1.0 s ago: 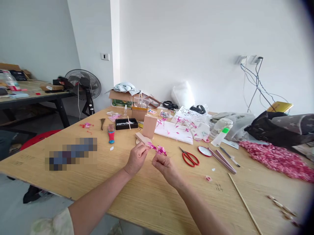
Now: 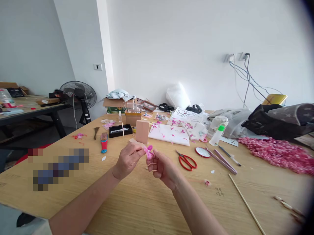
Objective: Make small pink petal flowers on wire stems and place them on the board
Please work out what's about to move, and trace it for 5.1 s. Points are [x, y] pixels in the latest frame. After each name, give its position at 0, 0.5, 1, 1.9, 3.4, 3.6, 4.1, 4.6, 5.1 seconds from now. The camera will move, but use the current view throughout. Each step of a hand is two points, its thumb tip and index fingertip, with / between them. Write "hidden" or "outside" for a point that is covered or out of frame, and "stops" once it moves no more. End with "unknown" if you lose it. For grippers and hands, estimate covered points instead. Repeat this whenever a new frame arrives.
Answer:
small pink flower on wire stem: [149, 150] [147, 154] [146, 156] [152, 168] [144, 152] [146, 154] [145, 153] [140, 151] [150, 159]
pink petal flower cluster: [151, 155] [154, 153] [154, 154] [157, 154] [155, 155] [154, 156] [147, 159] [148, 157] [150, 168]
left hand: [143, 153]/[148, 153] [146, 156]/[148, 158] [146, 158]/[149, 161] [150, 168]/[154, 173] [144, 153]/[147, 153] [146, 157]/[149, 159] [144, 155]/[148, 157] [142, 154]/[143, 154] [149, 165]/[153, 170]
right hand: [154, 149]/[150, 159] [150, 158]/[151, 163] [155, 154]/[154, 161] [154, 158]/[155, 161] [149, 164]/[150, 171] [149, 166]/[148, 173] [149, 154]/[151, 160] [149, 147]/[150, 151] [150, 152]/[152, 157]

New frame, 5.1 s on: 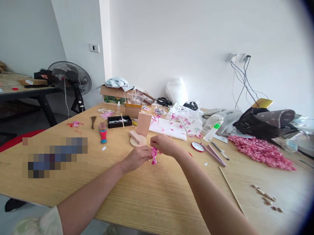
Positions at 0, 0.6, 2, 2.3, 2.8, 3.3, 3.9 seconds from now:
small pink flower on wire stem: [154, 151] [141, 140] [143, 139] [143, 140] [144, 141] [143, 139] [143, 139]
pink petal flower cluster: [154, 159] [154, 146] hidden [155, 145] stops
left hand: [153, 157]/[156, 162] [143, 141]/[145, 142] [144, 142]/[146, 142] [146, 142]/[147, 145] [146, 144]/[147, 144] [144, 142]/[145, 141] [143, 141]/[144, 141]
right hand: [154, 144]/[155, 150] [148, 155]/[149, 160] [149, 144]/[150, 145] [148, 144]/[150, 142] [151, 144]/[148, 147] [151, 143]/[151, 144] [148, 148]/[148, 153]

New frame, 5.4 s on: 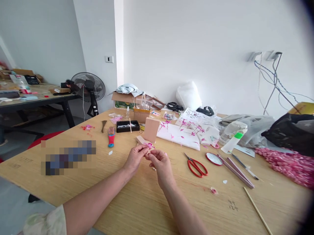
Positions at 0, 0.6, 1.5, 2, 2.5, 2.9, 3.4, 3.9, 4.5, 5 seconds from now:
small pink flower on wire stem: [150, 146] [154, 147] [158, 145] [156, 144] [159, 147] [165, 150] [166, 148] [168, 148] stops
pink petal flower cluster: hidden [166, 155] hidden hidden hidden hidden [164, 163] stops
left hand: [150, 148]/[152, 149] [156, 150]/[157, 148] [159, 148]/[159, 148] [160, 148]/[159, 147] [162, 150]/[158, 150] [167, 153]/[163, 158] [166, 155]/[162, 156] [166, 154]/[164, 155] [169, 155]/[169, 161] [165, 150]/[166, 152]
right hand: [150, 154]/[151, 153] [155, 151]/[155, 156] [157, 152]/[158, 155] unknown

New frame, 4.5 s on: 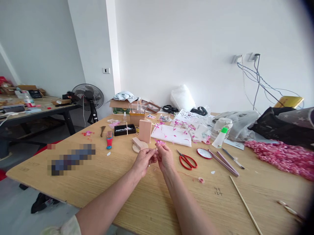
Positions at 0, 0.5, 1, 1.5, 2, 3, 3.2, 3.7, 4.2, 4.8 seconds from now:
small pink flower on wire stem: [159, 144] [158, 143] [158, 143] [156, 144] [156, 144] [155, 144] [153, 143] stops
left hand: [157, 149]/[157, 155] [154, 145]/[156, 148] [156, 149]/[155, 150] [157, 149]/[154, 152] [157, 151]/[153, 156] [155, 151]/[154, 151] [153, 149]/[153, 148] [154, 147]/[148, 149] [157, 151]/[155, 152] [154, 149]/[150, 152]
right hand: [156, 144]/[158, 146] [156, 144]/[156, 145] [156, 145]/[156, 147] [154, 145]/[155, 147] [153, 145]/[154, 147] [154, 145]/[153, 147] [153, 145]/[151, 147] [152, 145]/[150, 146] [153, 145]/[153, 148] [153, 145]/[153, 148]

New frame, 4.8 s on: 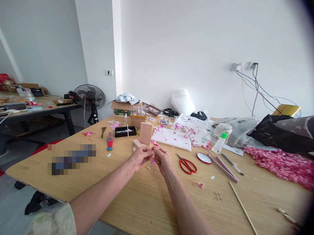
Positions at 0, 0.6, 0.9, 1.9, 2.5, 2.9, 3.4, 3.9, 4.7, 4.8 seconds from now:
left hand: [155, 152]/[151, 154] [158, 153]/[155, 155] [159, 151]/[153, 153] [157, 147]/[159, 146] [157, 145]/[154, 145] [157, 147]/[158, 145] [157, 145]/[156, 144] [156, 145]/[154, 146] [157, 146]/[153, 149] [157, 146]/[152, 148]
right hand: [154, 148]/[154, 150] [156, 148]/[156, 150] [155, 148]/[155, 151] [155, 148]/[157, 152] [151, 149]/[149, 151] [151, 148]/[147, 150] [151, 150]/[149, 152] stops

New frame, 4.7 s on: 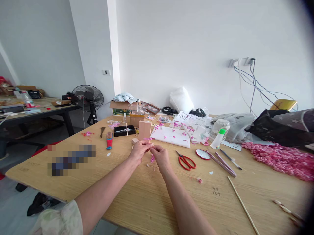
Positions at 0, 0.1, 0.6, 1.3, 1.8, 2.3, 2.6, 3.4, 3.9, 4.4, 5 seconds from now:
small pink flower on wire stem: [149, 140] [149, 140] [149, 138] [149, 139] [149, 137] [147, 137] [146, 137] [146, 133] [147, 139] [141, 138] [137, 140]
red-handled scissors: [185, 161] [185, 161] [185, 161] [185, 161] [185, 161] [185, 161] [185, 161] [185, 161] [182, 161] [185, 159] [155, 184]
left hand: [155, 144]/[152, 146] [155, 143]/[151, 146] [153, 144]/[150, 147] [154, 145]/[149, 147] [152, 144]/[151, 147] [151, 144]/[148, 147] [150, 144]/[146, 146] [152, 141]/[147, 144] [151, 149]/[147, 151] [147, 147]/[143, 151] [141, 149]/[139, 151]
right hand: [149, 146]/[149, 150] [149, 147]/[149, 151] [149, 147]/[148, 151] [148, 148]/[149, 152] [151, 147]/[151, 151] [150, 148]/[151, 151] [150, 149]/[151, 152] [156, 153]/[158, 156] [185, 160]/[184, 162] [187, 158]/[188, 159] [149, 175]/[148, 185]

